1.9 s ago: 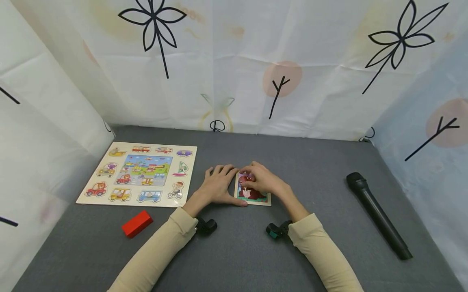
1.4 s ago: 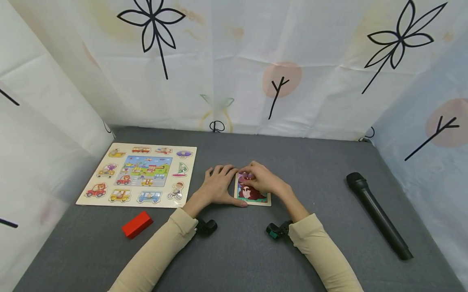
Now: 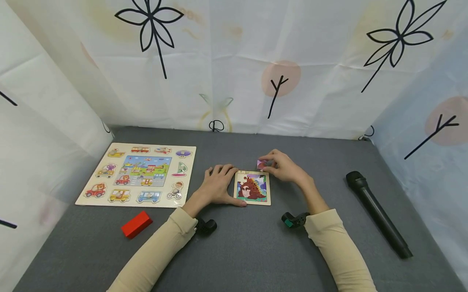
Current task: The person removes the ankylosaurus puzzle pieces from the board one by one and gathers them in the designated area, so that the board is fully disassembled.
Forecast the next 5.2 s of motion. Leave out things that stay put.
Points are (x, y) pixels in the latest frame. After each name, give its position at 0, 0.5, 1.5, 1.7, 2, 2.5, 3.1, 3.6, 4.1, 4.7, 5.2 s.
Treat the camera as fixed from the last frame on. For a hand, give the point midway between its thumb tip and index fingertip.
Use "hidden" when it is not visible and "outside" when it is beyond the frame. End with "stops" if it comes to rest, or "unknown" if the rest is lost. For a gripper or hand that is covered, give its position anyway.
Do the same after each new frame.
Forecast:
pink and red corner puzzle piece: (261, 164) (276, 164) (279, 168) stops
right hand: (260, 165) (276, 164) (278, 170) (278, 168) (274, 164) (255, 165) (243, 177) (243, 182) stops

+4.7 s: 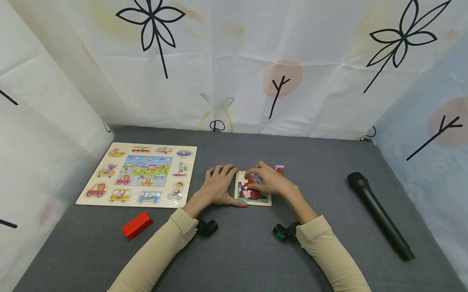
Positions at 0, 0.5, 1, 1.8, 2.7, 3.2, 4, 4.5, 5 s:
purple and red edge puzzle piece: (252, 179) (252, 179) (252, 179) (253, 178) (254, 177) (253, 177) (272, 165) (292, 166) (294, 170)
right hand: (245, 184) (245, 184) (246, 177) (246, 180) (247, 179) (247, 179) (269, 165) (289, 166) (291, 170)

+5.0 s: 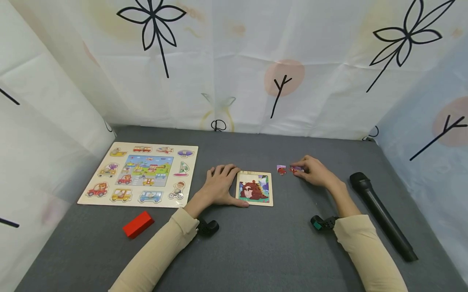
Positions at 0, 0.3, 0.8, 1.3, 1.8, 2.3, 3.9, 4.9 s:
right hand: (293, 170) (293, 170) (293, 170) (290, 164) (273, 166) (259, 177) (260, 185) (260, 179)

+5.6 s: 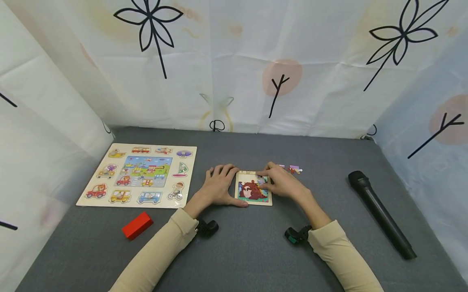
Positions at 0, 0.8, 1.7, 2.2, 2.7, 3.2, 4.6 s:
purple, green and white corner puzzle piece: (263, 179) (263, 180) (261, 182) (260, 181) (263, 177) (281, 167) (308, 171)
right hand: (257, 181) (257, 181) (257, 186) (255, 185) (257, 180) (279, 168) (305, 171)

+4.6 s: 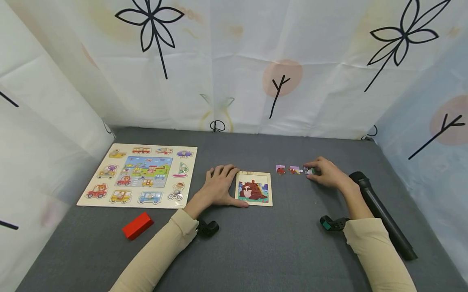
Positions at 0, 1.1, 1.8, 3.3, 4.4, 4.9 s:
right hand: (305, 171) (298, 164) (263, 168) (238, 190) stops

